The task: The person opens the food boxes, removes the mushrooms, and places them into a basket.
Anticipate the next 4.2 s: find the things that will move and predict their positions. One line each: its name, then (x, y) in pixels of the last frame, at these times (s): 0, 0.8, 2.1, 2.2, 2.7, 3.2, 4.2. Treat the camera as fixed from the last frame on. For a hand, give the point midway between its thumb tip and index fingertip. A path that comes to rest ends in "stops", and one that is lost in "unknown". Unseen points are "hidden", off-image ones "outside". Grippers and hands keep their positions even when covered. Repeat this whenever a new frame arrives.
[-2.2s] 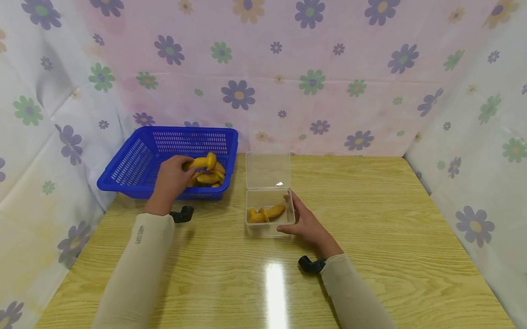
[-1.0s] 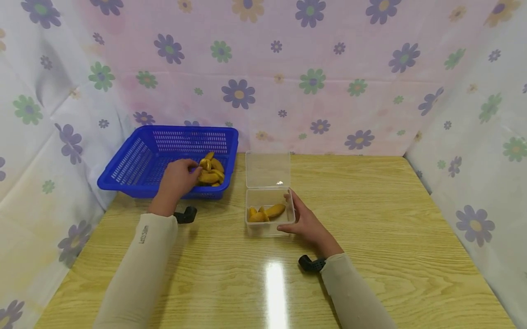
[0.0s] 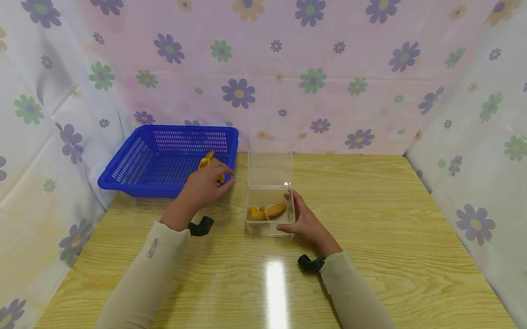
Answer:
yellow-brown mushroom: (256, 214) (256, 214) (260, 212) (260, 213) (261, 214) (262, 215) (253, 187)
left hand: (229, 180) (251, 203) (261, 219) (261, 219) (257, 215) (259, 211) (247, 199)

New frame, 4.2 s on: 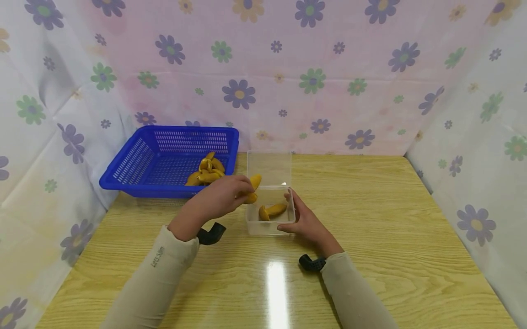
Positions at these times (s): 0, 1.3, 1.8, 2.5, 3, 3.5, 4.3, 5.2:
yellow-brown mushroom: (253, 187) (213, 164) (210, 162) (196, 160) (186, 167) (182, 174) hidden (170, 180)
left hand: (247, 199) (207, 173) (202, 170) (187, 165) (178, 171) (175, 174) (190, 172) (221, 178)

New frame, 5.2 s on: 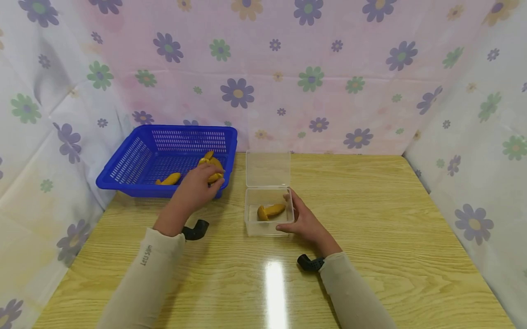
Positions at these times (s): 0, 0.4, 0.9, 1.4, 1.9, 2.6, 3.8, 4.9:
yellow-brown mushroom: (271, 211) (271, 211) (271, 211) (271, 211) (271, 211) (274, 210) (272, 207) (256, 195)
left hand: (219, 178) (230, 182) (246, 192) (258, 205) (263, 213) (262, 217) (265, 212) (247, 204)

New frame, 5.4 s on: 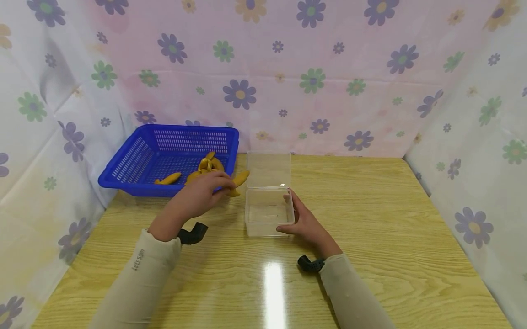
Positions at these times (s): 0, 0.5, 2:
yellow-brown mushroom: (237, 181) (215, 170) (179, 171)
left hand: (228, 192) (205, 180) (175, 175)

